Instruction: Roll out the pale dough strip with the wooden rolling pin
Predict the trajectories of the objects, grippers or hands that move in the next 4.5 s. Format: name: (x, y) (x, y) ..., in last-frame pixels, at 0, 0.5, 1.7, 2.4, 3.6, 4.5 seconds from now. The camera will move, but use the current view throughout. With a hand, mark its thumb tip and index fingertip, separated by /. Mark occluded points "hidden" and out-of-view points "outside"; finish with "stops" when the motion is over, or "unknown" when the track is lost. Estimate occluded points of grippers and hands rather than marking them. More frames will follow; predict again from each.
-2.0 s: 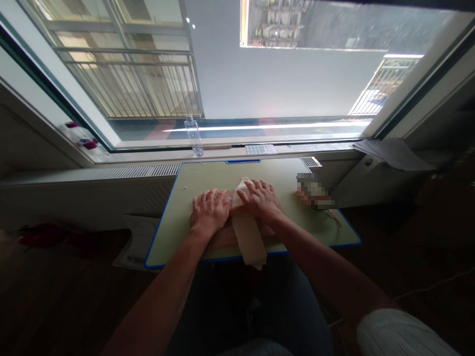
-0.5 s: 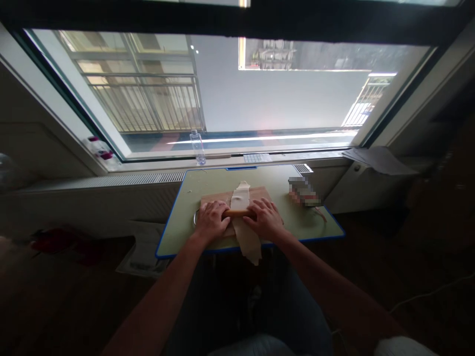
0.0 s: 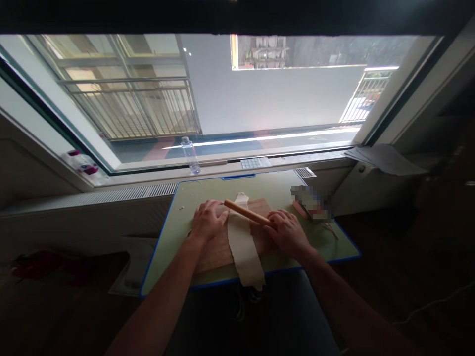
wooden rolling pin: (249, 214) (261, 208) (247, 211) (250, 201) (244, 205) (234, 225)
pale dough strip: (242, 242) hidden (242, 246) (242, 228) (239, 233) (240, 248)
right hand: (265, 227)/(266, 224) (272, 222)/(273, 220) (259, 232)/(264, 236) (262, 222)/(268, 226) (256, 224)/(261, 228) (251, 226)/(249, 220)

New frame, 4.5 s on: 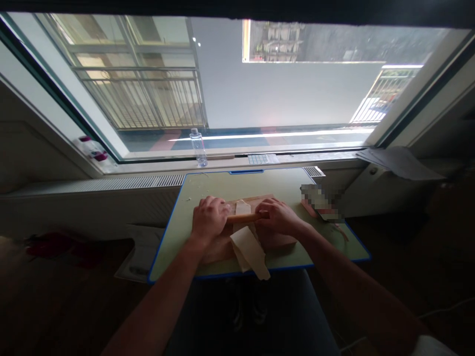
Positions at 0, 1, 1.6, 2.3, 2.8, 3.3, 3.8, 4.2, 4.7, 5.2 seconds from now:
wooden rolling pin: (241, 219) (240, 211) (243, 219) (242, 210) (243, 212) (244, 217) (243, 211) (242, 207) (244, 211) (244, 218)
left hand: (226, 206)/(225, 204) (230, 198)/(230, 192) (230, 209)/(229, 202) (234, 198)/(233, 189) (232, 199)/(232, 191) (232, 207)/(232, 199) (231, 199)/(231, 191) (230, 190)/(229, 184) (231, 199)/(230, 192) (231, 209)/(230, 201)
right hand: (258, 221)/(256, 215) (249, 193)/(253, 187) (255, 208)/(259, 199) (252, 197)/(257, 188) (257, 196)/(260, 190) (261, 206)/(261, 198) (254, 198)/(257, 187) (252, 188)/(257, 182) (255, 198)/(259, 188) (260, 208)/(261, 199)

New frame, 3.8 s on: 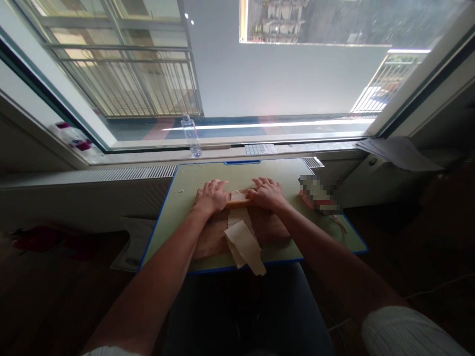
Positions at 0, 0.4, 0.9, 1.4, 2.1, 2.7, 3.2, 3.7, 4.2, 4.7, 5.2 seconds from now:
left hand: (226, 191)/(226, 183) (224, 181)/(224, 176) (226, 191)/(225, 184) (226, 201)/(225, 193) (226, 183)/(224, 178) (227, 194)/(226, 188) (227, 200)/(225, 193) (228, 182)/(226, 177) (229, 186)/(227, 182) (226, 217)/(229, 211) (232, 196)/(230, 189)
right hand: (250, 190)/(253, 179) (248, 180)/(254, 173) (251, 191)/(256, 180) (256, 201)/(258, 191) (247, 182)/(253, 174) (251, 194)/(257, 184) (253, 202)/(258, 193) (247, 185)/(254, 178) (250, 189)/(255, 182) (253, 203)/(255, 196) (251, 196)/(255, 193)

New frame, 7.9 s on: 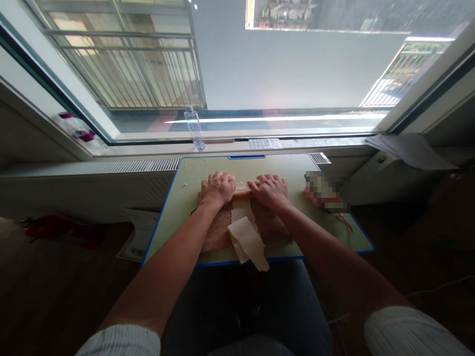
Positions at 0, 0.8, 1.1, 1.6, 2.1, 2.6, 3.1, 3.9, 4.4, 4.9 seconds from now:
wooden rolling pin: (242, 196) (247, 197) (257, 187) (259, 183) (249, 183) (248, 186) (238, 201) (237, 192) (236, 194) (237, 197)
left hand: (233, 178)/(230, 180) (228, 197)/(228, 189) (238, 186)/(234, 171) (231, 190)/(235, 187) (226, 191)/(226, 189) (232, 195)/(232, 191) (217, 180)/(217, 177) (228, 175)/(226, 174) (227, 180)/(226, 178) (227, 184)/(226, 181)
right hand: (249, 182)/(256, 182) (262, 204)/(261, 200) (276, 201)/(277, 198) (275, 198)/(277, 197) (266, 198)/(267, 197) (265, 199)/(268, 199) (255, 204)/(254, 197) (241, 176)/(247, 172) (245, 184)/(251, 177) (247, 188)/(253, 183)

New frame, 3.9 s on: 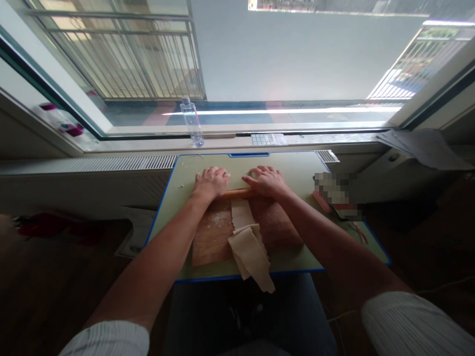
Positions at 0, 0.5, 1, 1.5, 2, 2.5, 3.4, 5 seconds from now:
wooden rolling pin: (238, 194) (237, 197) (239, 201) (238, 193) (237, 194) (240, 204) (237, 191) (236, 193)
left hand: (228, 176)/(226, 174) (227, 181)/(226, 178) (227, 187)/(226, 182) (229, 174)/(227, 173) (227, 180)/(226, 179) (226, 194)/(224, 192) (228, 171)/(226, 171) (226, 176)/(225, 175)
right hand: (242, 176)/(249, 172) (247, 186)/(253, 177) (249, 191)/(255, 184) (244, 179)/(253, 174) (247, 185)/(253, 178) (249, 197)/(256, 192) (244, 176)/(252, 170) (243, 178)/(249, 175)

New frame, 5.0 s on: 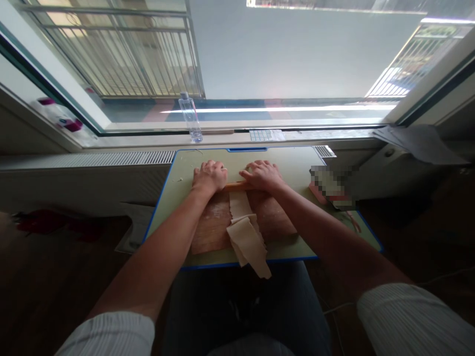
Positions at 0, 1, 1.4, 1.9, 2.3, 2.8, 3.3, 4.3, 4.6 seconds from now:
left hand: (224, 169)/(223, 169) (226, 179)/(224, 177) (225, 168)/(223, 168) (223, 157)/(220, 159) (224, 165)/(221, 167) (225, 179)/(222, 179) (224, 167)/(222, 167) (224, 170)/(222, 172) (225, 183)/(224, 183)

